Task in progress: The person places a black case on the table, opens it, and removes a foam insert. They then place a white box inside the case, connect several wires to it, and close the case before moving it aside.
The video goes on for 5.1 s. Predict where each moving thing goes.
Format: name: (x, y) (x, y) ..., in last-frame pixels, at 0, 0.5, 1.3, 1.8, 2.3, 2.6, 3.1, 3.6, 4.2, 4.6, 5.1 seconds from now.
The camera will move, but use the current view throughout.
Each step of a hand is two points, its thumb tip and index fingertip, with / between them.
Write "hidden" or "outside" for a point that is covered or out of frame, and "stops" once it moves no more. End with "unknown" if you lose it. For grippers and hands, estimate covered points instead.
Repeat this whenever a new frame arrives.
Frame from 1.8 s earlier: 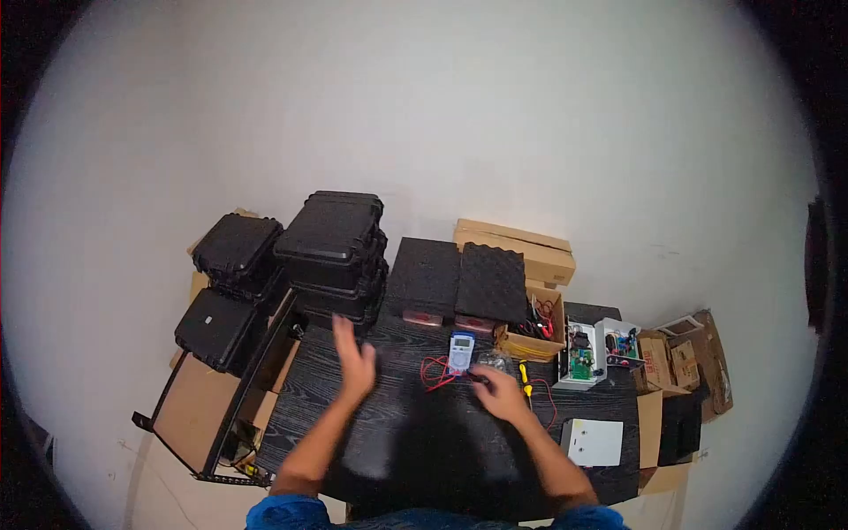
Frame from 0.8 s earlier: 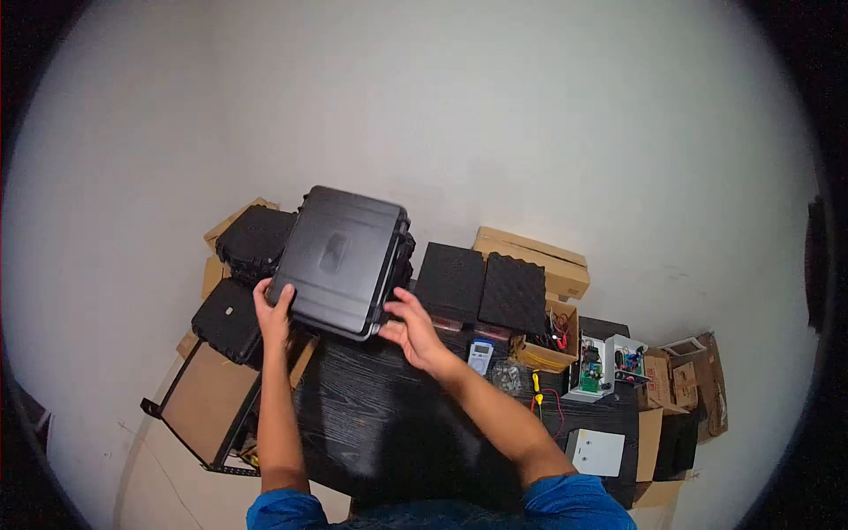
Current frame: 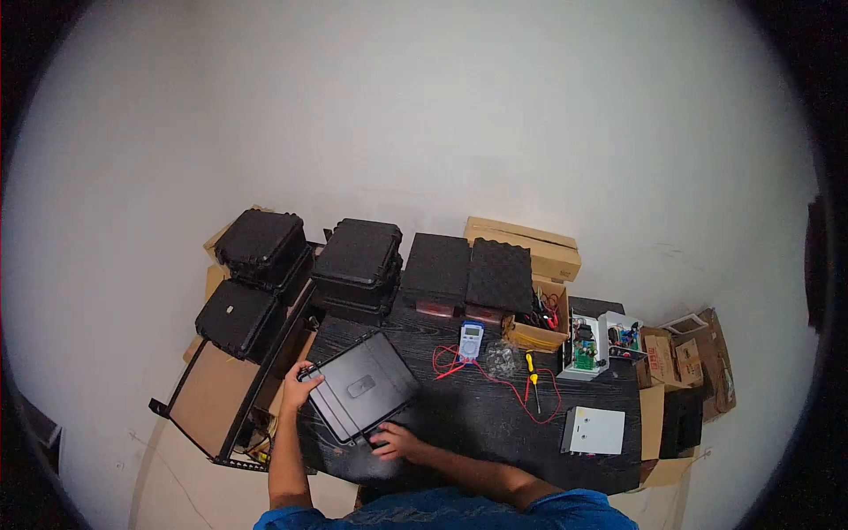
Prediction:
black hard plastic case: (360, 386) (359, 387) (452, 418) (478, 408) (475, 407) (475, 407) (488, 388) (483, 376) stops
flat black foam sheet: (436, 265) (436, 265) (436, 265) (436, 265) (436, 265) (436, 265) (436, 265) (436, 265) (439, 261) (441, 247) (498, 348)
left hand: (324, 378)/(313, 367) (323, 376)/(313, 365) (414, 464)/(430, 407) (445, 450)/(459, 413) (424, 454)/(450, 429) (424, 455)/(449, 431) (470, 327)/(462, 313) (449, 291)/(445, 300) (434, 292)/(433, 270) (427, 259)/(429, 252) (434, 357)/(444, 351)
right hand: (378, 438)/(373, 430) (407, 401)/(414, 379) (484, 455)/(499, 439) (504, 460)/(498, 435) (497, 451)/(487, 426) (497, 469)/(495, 436) (541, 363)/(547, 346) (534, 335)/(538, 327) (543, 303)/(534, 311) (528, 311)/(528, 311) (530, 300)/(530, 299)

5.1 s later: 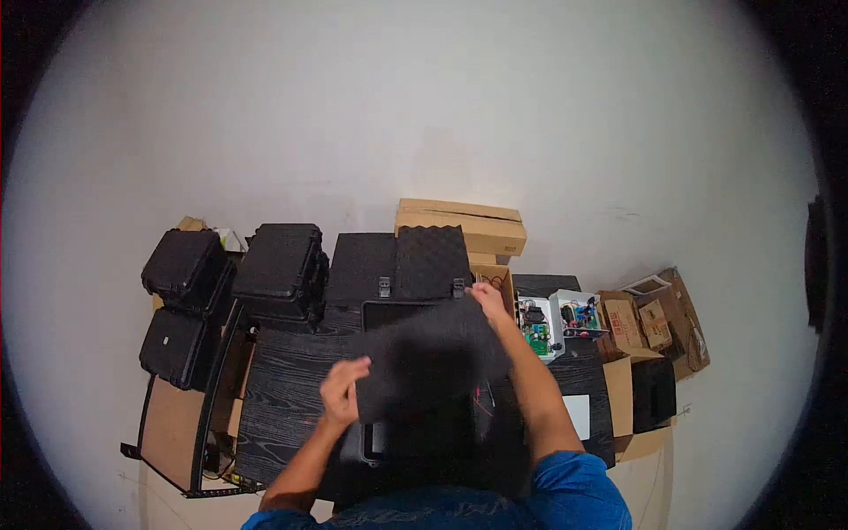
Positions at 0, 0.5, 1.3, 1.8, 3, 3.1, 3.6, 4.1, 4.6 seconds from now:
flat black foam sheet: (427, 360) (420, 412) (421, 415) (423, 419) (417, 423) stops
egg-crate foam sheet: (432, 261) (458, 217) (418, 336) stops
left hand: (355, 379)/(364, 371) (381, 421)/(390, 402) (418, 444)/(423, 413) (412, 423)/(412, 390) (385, 355)/(372, 324) (384, 361)/(371, 331) (380, 369)/(370, 339) (391, 415)/(386, 383) (391, 416)/(390, 382)
right hand: (468, 289)/(469, 287) (493, 244)/(497, 237) (471, 316)/(473, 298) (453, 373)/(468, 344) (448, 399)/(450, 371) (449, 393)/(452, 367) (448, 393)/(454, 363) (473, 437)/(484, 412) (650, 410)/(666, 404)

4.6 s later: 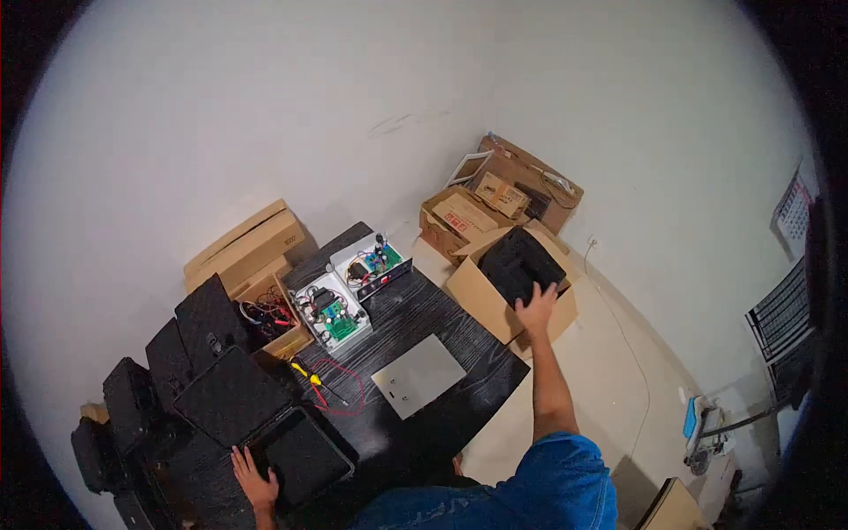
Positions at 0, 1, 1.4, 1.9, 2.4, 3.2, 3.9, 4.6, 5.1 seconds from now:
black foam frame insert: (521, 268) (452, 264) (265, 396) (267, 465) (271, 467) (270, 472) (275, 469) (285, 465) (285, 468)
left hand: (269, 472)/(243, 447) (269, 472)/(242, 452) (221, 476)/(214, 456) (266, 497)/(227, 481) (265, 500)/(234, 481) (256, 492)/(215, 469) (258, 487)/(218, 468) (276, 481)/(248, 461) (256, 468)/(235, 459)
right hand: (522, 300)/(538, 282) (503, 301)/(512, 269) (331, 414)/(314, 386) (320, 463)/(307, 452) (314, 461)/(303, 448) (301, 439)/(268, 424) (300, 433)/(277, 423) (312, 460)/(287, 439) (313, 460)/(288, 440)

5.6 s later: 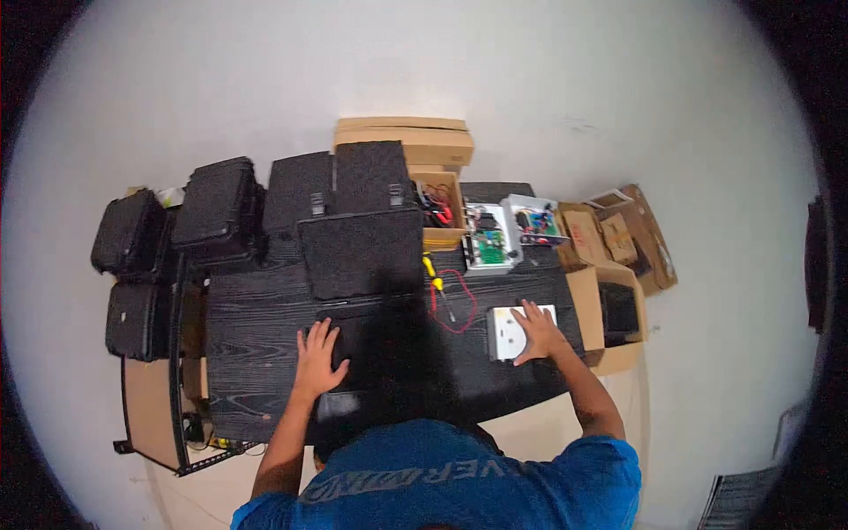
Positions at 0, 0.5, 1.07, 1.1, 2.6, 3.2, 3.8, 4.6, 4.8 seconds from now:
white metal box: (522, 331) (520, 330) (411, 319) (404, 322) (376, 349) stops
left hand: (347, 363)/(336, 330) (348, 367)/(337, 334) (413, 400)/(421, 374) (411, 399)/(419, 373) (343, 368)/(340, 340) (361, 375)/(348, 339) (365, 399)/(355, 339) stops
right hand: (518, 365)/(516, 310) (526, 359)/(510, 310) (436, 359)/(408, 291) (430, 361)/(400, 293) (387, 383)/(357, 335) (394, 383)/(362, 342) (407, 372)/(409, 348) (442, 226)/(450, 205) (436, 211)/(449, 185)

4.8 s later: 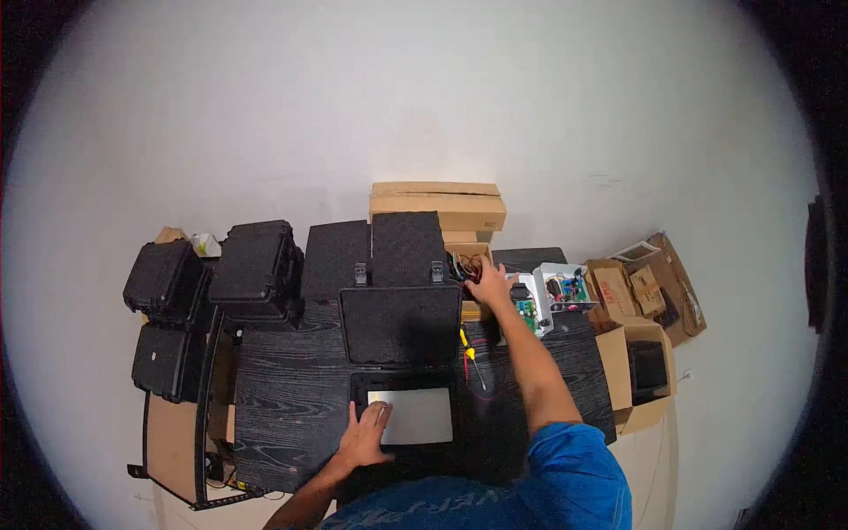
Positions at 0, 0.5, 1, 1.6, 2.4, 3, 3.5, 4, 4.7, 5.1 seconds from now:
short lead with red clip: (469, 269) (489, 267) (434, 396) (442, 423) (432, 449) stops
long black and red test cable: hidden hidden hidden (475, 296) (489, 363) (471, 377) (470, 378) (464, 378) (463, 387) (468, 394)
left hand: (392, 456)/(388, 407) (393, 457)/(391, 410) (425, 396)/(426, 373) (447, 407)/(453, 403) (447, 385)/(440, 352) (437, 382)/(442, 391) (378, 372)/(386, 386) (373, 374)/(381, 385) (393, 392)/(407, 401) (419, 400)/(434, 402)
right hand: (471, 284)/(483, 258) (505, 265)/(504, 254) (434, 418)/(432, 408) (465, 312)/(469, 301) (485, 360)/(492, 379) (491, 354)/(488, 369) (561, 337)/(558, 355) (527, 353)/(539, 345) (521, 296)/(520, 290) (520, 368)/(520, 358)

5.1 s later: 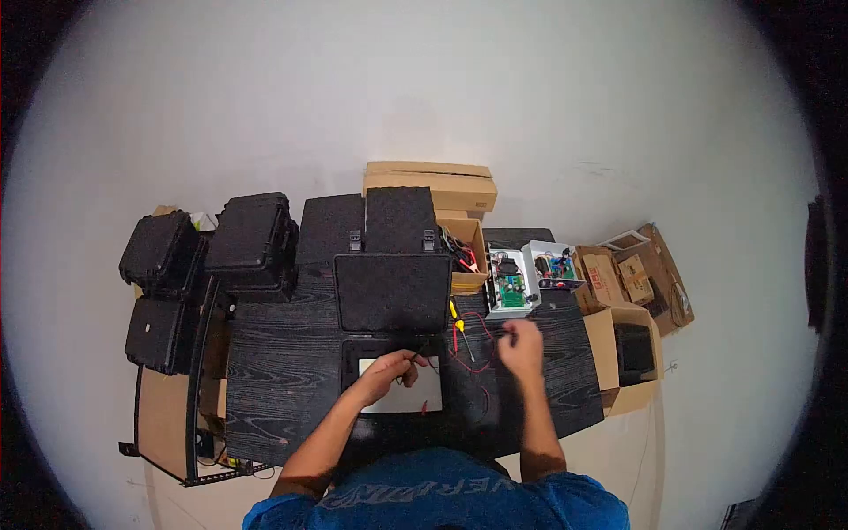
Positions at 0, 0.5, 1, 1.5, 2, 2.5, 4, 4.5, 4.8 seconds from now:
long black and red test cable: (457, 358) (421, 359) (430, 355) (431, 358) (429, 362) (413, 376) (393, 339) (401, 360) (386, 352)
left hand: (410, 361)/(425, 364) (412, 373)/(418, 375) (400, 364)/(407, 368) (393, 360)/(398, 375) (414, 383)/(415, 394) (410, 372)/(406, 389) (329, 327)/(339, 335) (392, 354)/(407, 364) (360, 332)/(374, 321)
right hand: (508, 335)/(509, 326) (434, 342)/(430, 335) (458, 318)/(453, 326) (475, 317)/(470, 324) (456, 337)/(454, 321) (416, 368)/(407, 363) (471, 350)/(466, 350) (416, 353)/(408, 335) (401, 359)/(396, 363)

